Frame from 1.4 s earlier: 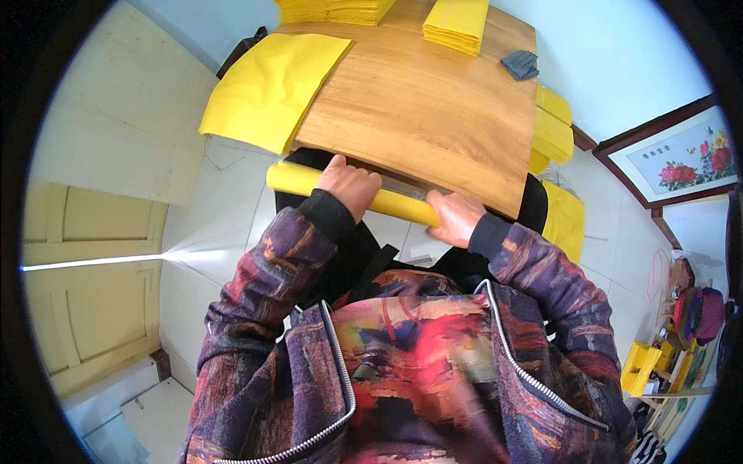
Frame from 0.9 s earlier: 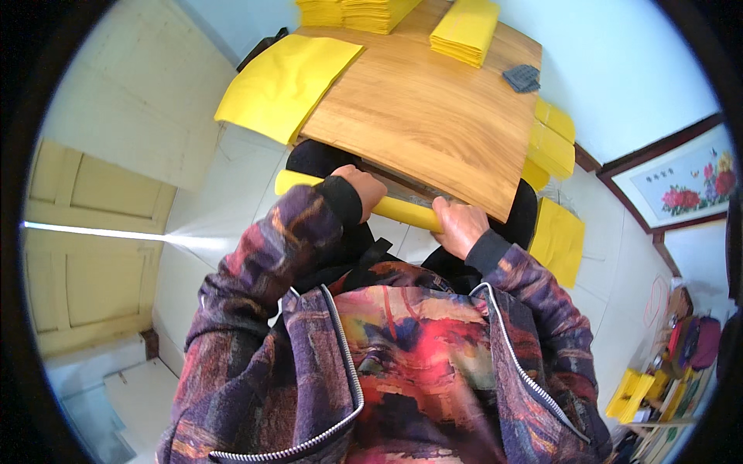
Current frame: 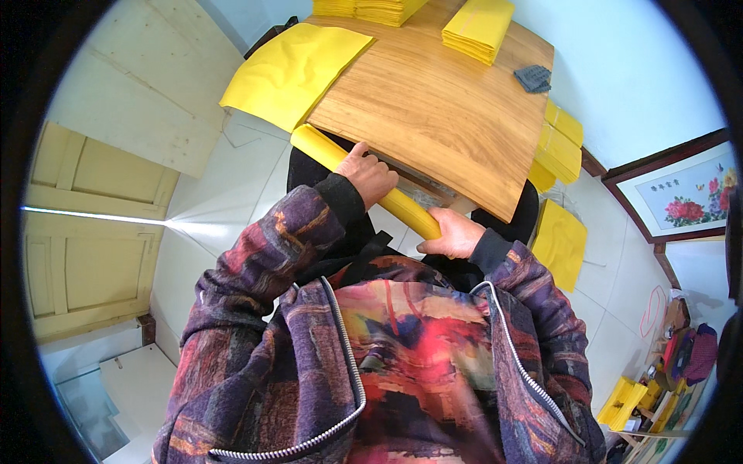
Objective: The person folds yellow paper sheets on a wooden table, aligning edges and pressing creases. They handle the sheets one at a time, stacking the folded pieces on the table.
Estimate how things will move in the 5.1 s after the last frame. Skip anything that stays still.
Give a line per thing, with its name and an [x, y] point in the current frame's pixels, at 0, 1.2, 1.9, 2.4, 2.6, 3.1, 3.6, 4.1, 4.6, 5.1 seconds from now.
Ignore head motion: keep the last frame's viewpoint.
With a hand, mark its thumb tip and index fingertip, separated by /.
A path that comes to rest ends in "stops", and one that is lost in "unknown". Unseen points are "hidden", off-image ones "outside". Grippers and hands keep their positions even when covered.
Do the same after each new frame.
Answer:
yellow paper sheet: [389, 197] [391, 203] [394, 206] [448, 143] [450, 121] [439, 106] [438, 123] [436, 121] [434, 116] [441, 112]
left hand: [376, 187]/[377, 185] [381, 188]/[395, 178] [385, 191]/[400, 181] [427, 136]/[454, 120] [418, 146]/[452, 128] [419, 166]/[443, 140] [401, 189]/[424, 163] [389, 181]/[421, 153] [395, 181]/[424, 150] [403, 190]/[422, 149]
right hand: [417, 250]/[432, 234] [427, 220]/[433, 224] [429, 222]/[428, 217] [481, 143]/[480, 140] [489, 125]/[485, 124] [494, 95]/[489, 93] [496, 85]/[493, 85] [495, 82]/[495, 77] [486, 132]/[488, 118] [462, 146]/[464, 132]

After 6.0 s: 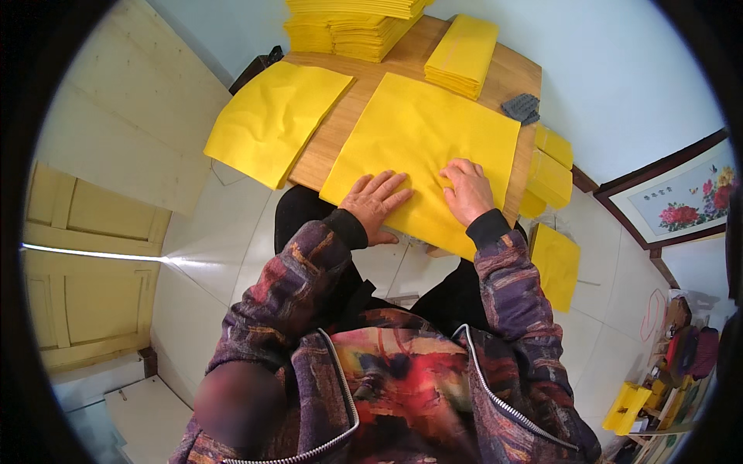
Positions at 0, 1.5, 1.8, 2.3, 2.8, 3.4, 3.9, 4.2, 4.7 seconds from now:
left hand: [390, 238]/[411, 190] [345, 207]/[361, 188] [336, 204]/[352, 186] [325, 206]/[340, 191] [322, 206]/[327, 198] [321, 195]/[329, 189] [335, 161]/[345, 148] [342, 152]/[348, 143] [338, 160]/[330, 129]
right hand: [447, 189]/[444, 176] [447, 263]/[455, 227] [454, 258]/[462, 228] [469, 267]/[472, 232] [477, 267]/[478, 236] [481, 254]/[480, 237] [492, 213]/[495, 218] [496, 214]/[499, 225] [495, 215]/[498, 225]

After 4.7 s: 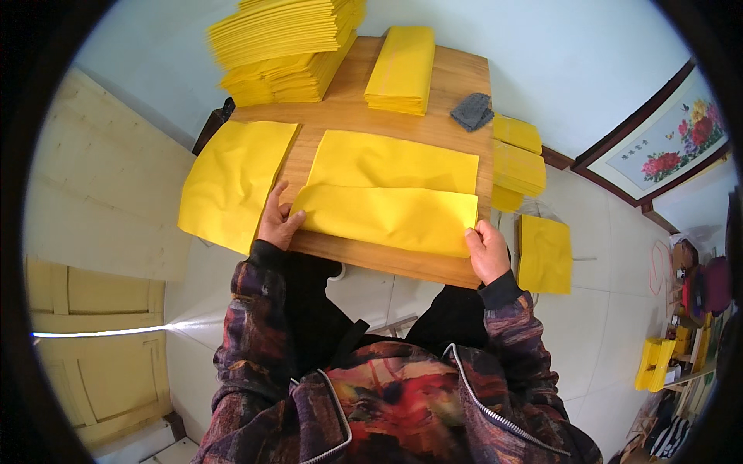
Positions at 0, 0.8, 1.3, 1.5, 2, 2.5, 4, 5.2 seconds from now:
left hand: [302, 212]/[287, 182] [295, 218]/[290, 196] [293, 213]/[292, 197] [295, 213]/[295, 197] [298, 213]/[298, 200] [300, 210]/[301, 205] stops
right hand: [467, 230]/[473, 239] [465, 233]/[470, 237] [460, 231]/[468, 231] [462, 232]/[471, 225] [462, 232]/[467, 232] [461, 234]/[463, 232] [465, 236]/[465, 230] [441, 239]/[459, 228]

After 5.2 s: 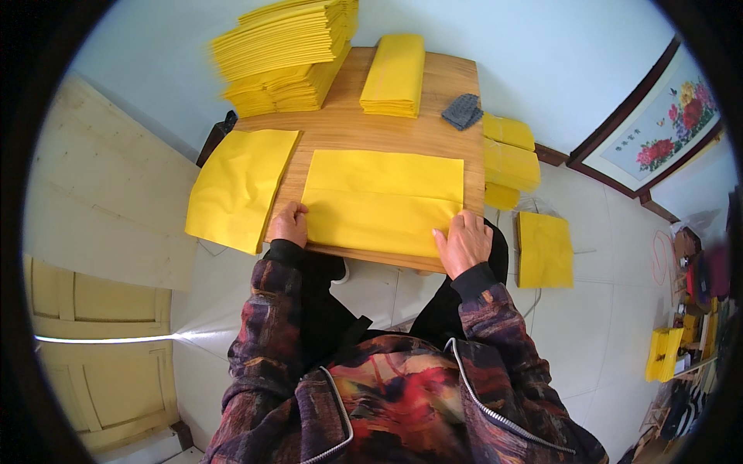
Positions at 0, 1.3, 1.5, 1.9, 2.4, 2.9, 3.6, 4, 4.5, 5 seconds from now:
left hand: [300, 213]/[302, 210] [355, 225]/[359, 208] [423, 235]/[417, 207] [328, 227]/[312, 201] [322, 227]/[307, 201] [319, 226]/[306, 200] [322, 227]/[306, 201] [374, 228]/[366, 198] [327, 225]/[313, 197] [353, 266]/[326, 234]
right hand: [439, 234]/[456, 223] [424, 245]/[438, 213] [428, 245]/[440, 211] [426, 246]/[441, 212] [322, 255]/[330, 218] [427, 241]/[444, 204] [415, 254]/[436, 212] [378, 244]/[384, 208] [432, 242]/[448, 209] [392, 300]/[388, 263]

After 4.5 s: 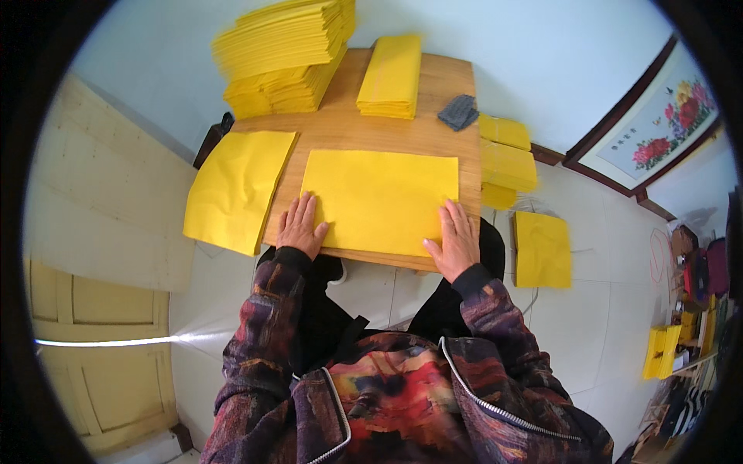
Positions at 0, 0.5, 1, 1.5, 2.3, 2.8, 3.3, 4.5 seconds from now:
yellow paper sheet: [382, 201] [391, 205] [388, 230] [380, 215] [382, 218] [390, 221] [385, 211] [380, 214]
left hand: [324, 226]/[311, 198] [350, 266]/[323, 235] [351, 307]/[338, 280] [359, 303]/[352, 279] [354, 202]/[352, 174] unknown
right hand: [429, 242]/[445, 209] [390, 300]/[386, 264] [401, 276]/[402, 280] [413, 177]/[414, 170] [381, 212]/[398, 179] [435, 218]/[461, 188] [388, 184]/[396, 158] [445, 233]/[456, 204]

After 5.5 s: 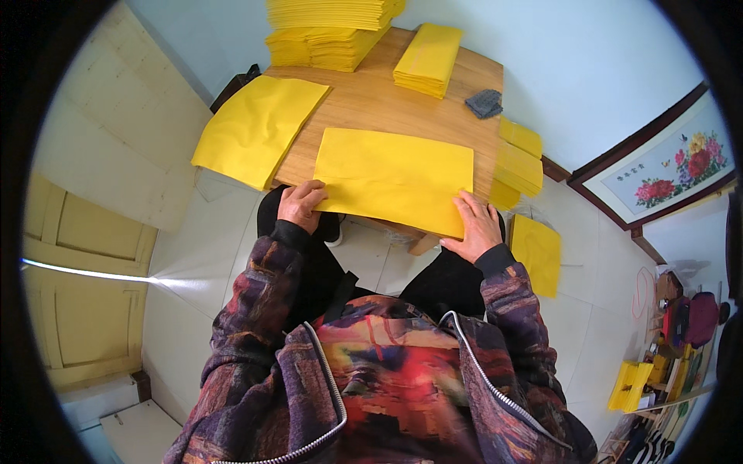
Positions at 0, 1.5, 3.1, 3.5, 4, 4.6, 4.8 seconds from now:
left hand: [320, 204]/[325, 195] [317, 167]/[315, 161] [327, 165]/[312, 161] [324, 164]/[309, 167] [319, 163]/[305, 165] stops
right hand: [445, 242]/[458, 199] [464, 190]/[477, 181] [471, 185]/[477, 186] [469, 185]/[474, 186] [465, 185]/[472, 188] [464, 183]/[472, 185] [432, 181]/[446, 167]

